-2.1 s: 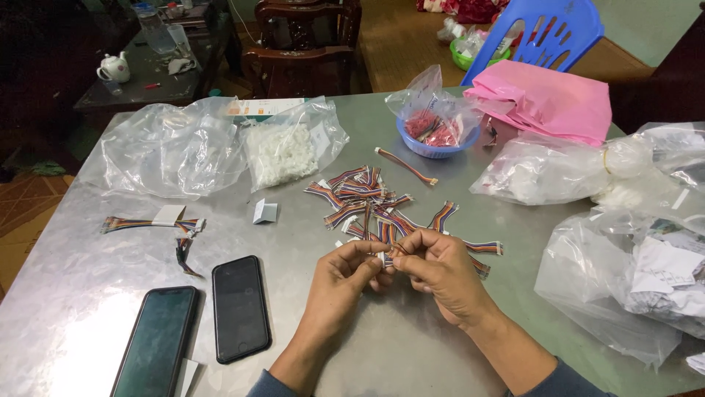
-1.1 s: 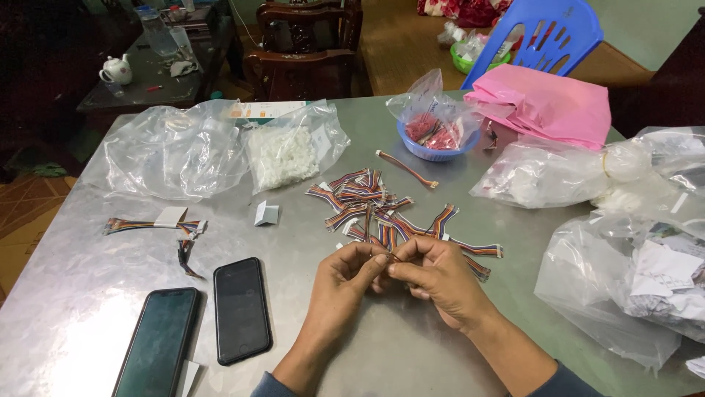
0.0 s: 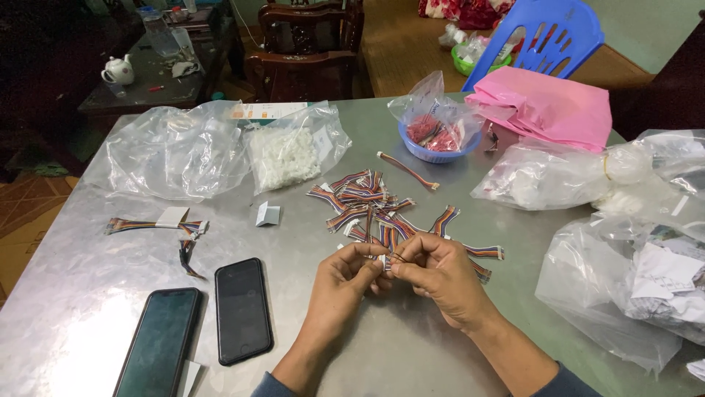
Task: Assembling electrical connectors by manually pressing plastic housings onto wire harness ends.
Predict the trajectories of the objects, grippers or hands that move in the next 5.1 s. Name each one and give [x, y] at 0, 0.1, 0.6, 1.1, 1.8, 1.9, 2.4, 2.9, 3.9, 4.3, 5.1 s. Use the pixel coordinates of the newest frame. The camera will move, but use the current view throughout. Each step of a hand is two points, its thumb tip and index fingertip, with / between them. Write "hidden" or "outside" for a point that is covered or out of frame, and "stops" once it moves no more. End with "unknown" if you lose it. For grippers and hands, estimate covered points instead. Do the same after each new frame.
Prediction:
multicolored ribbon wire harness with white connector: [397, 260] [396, 260] [397, 260] [399, 260] [396, 264] [397, 264] [392, 265] [392, 266] [452, 238] [482, 263] [482, 263]
left hand: [381, 262]/[388, 256] [381, 262]/[388, 256] [385, 258]/[388, 258] [383, 263]/[392, 256] [383, 263]/[392, 258] [383, 263]/[391, 257] [382, 262]/[390, 257] [381, 260]/[392, 257] [346, 244]/[361, 258] [344, 247]/[358, 260] [366, 266]/[365, 236]
right hand: [391, 267]/[407, 271] [391, 267]/[408, 271] [391, 263]/[400, 266] [396, 262]/[406, 267] [394, 258]/[402, 260] [394, 257]/[402, 263] [395, 262]/[403, 270] [391, 262]/[400, 267] [436, 240]/[433, 243] [394, 275]/[374, 257] [423, 241]/[408, 238]

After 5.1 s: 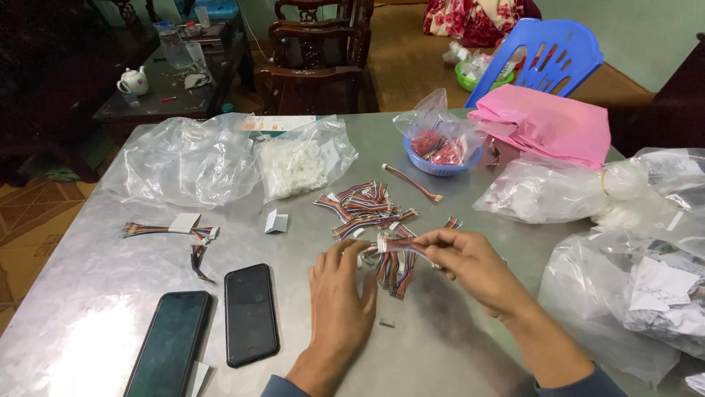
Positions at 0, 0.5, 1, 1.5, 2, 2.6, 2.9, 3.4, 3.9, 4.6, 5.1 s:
multicolored ribbon wire harness: [408, 246] [418, 237] [398, 247] [402, 265] [416, 257] [419, 262] [415, 263] [411, 261] [408, 260] [406, 268] [404, 261]
small white plastic connector housing: [368, 283] [368, 283] [368, 283] [368, 283] [376, 275] [385, 267] [389, 263] [391, 264] [382, 260] [385, 262] [388, 263]
left hand: [371, 275]/[371, 246] [408, 304]/[407, 276] [395, 273]/[395, 279] [350, 259]/[367, 256] [378, 290]/[380, 278] [383, 270]/[383, 272] [388, 265]/[388, 266] [388, 264]/[389, 267] [379, 263]/[383, 251] [384, 264]/[390, 259] [384, 265]/[387, 263]
right hand: [426, 252]/[412, 249] [427, 248]/[424, 254] [400, 269]/[401, 269] [393, 268]/[391, 271] [408, 257]/[414, 256] [406, 265]/[419, 266] [400, 265]/[413, 270] [396, 268]/[408, 275] [395, 269]/[394, 267] [391, 275]/[393, 280] [396, 267]/[399, 273]

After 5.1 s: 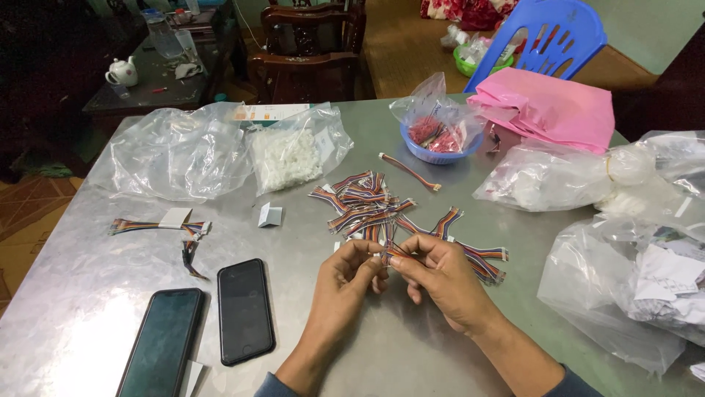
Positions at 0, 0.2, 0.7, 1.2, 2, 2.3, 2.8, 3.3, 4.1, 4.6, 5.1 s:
right hand: [392, 259]/[395, 265] [393, 259]/[396, 264] [398, 263]/[408, 263] [398, 266]/[409, 268] [388, 275]/[393, 272] [393, 262]/[397, 267] [395, 264]/[398, 263] stops

